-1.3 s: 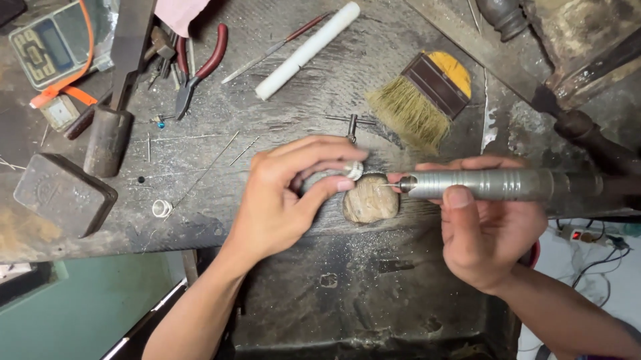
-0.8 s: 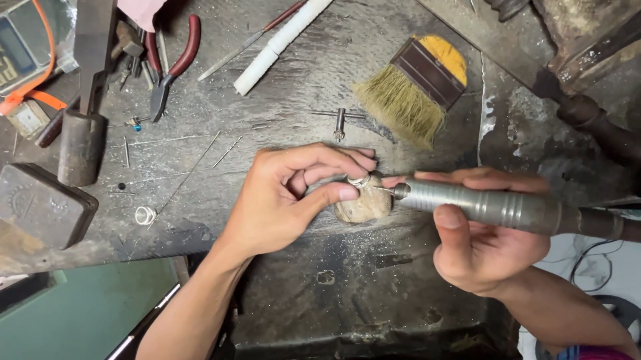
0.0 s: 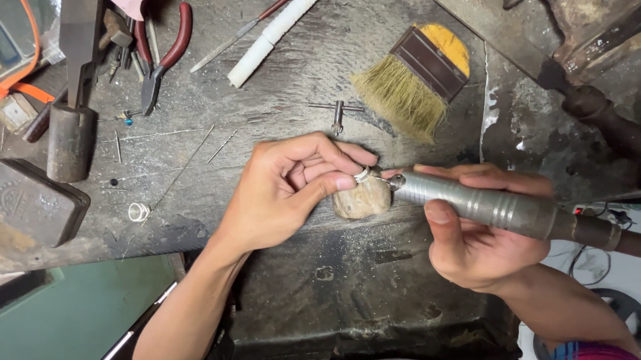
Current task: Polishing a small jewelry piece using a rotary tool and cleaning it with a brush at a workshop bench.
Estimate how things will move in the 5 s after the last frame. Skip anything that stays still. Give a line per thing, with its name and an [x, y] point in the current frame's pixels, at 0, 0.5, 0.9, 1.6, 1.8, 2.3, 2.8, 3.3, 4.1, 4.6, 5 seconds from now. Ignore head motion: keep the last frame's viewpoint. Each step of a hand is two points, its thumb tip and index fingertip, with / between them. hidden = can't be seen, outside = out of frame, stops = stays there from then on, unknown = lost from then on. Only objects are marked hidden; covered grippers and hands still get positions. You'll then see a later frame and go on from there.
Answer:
silver rotary tool handpiece: [483, 206] [480, 210] [478, 209] [477, 206] [478, 207] [468, 203] [496, 223] [481, 220] [477, 217] stops
left hand: [355, 181]/[356, 178] [355, 179]/[347, 188] [350, 177]/[350, 185] [353, 179]/[348, 188] [352, 178]/[349, 188] [356, 179]/[347, 190] [351, 175]/[348, 184] [352, 181]/[365, 168] [353, 185]/[356, 186] [354, 184]/[344, 192] [357, 185]/[346, 192]
right hand: [431, 203]/[468, 178] [421, 202]/[466, 180] [413, 205]/[439, 175] [411, 203]/[437, 170] [409, 206]/[433, 171] [402, 203]/[425, 170] [428, 213]/[459, 185] [416, 214]/[446, 182] stops

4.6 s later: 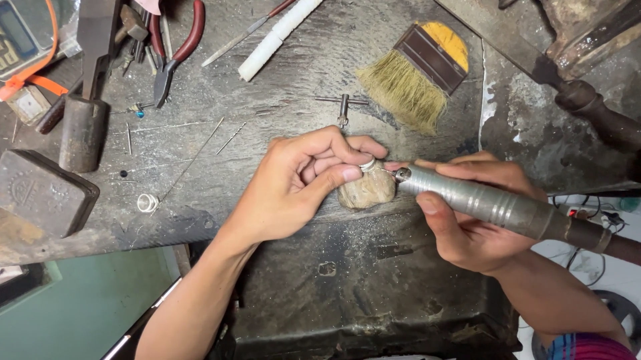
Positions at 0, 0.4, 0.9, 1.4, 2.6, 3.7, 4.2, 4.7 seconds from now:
silver rotary tool handpiece: [481, 202] [479, 203] [483, 197] [481, 193] [473, 152] [450, 140] stops
left hand: [361, 171]/[352, 179] [364, 172]/[354, 179] [364, 171]/[356, 179] [362, 171]/[354, 179] [363, 170]/[371, 169] [368, 153]/[362, 160] [370, 157]/[370, 161] [367, 170]/[363, 171]
right hand: [423, 196]/[449, 169] [421, 200]/[446, 172] [415, 195]/[437, 166] [414, 193]/[432, 164] [464, 166]/[444, 130] unknown

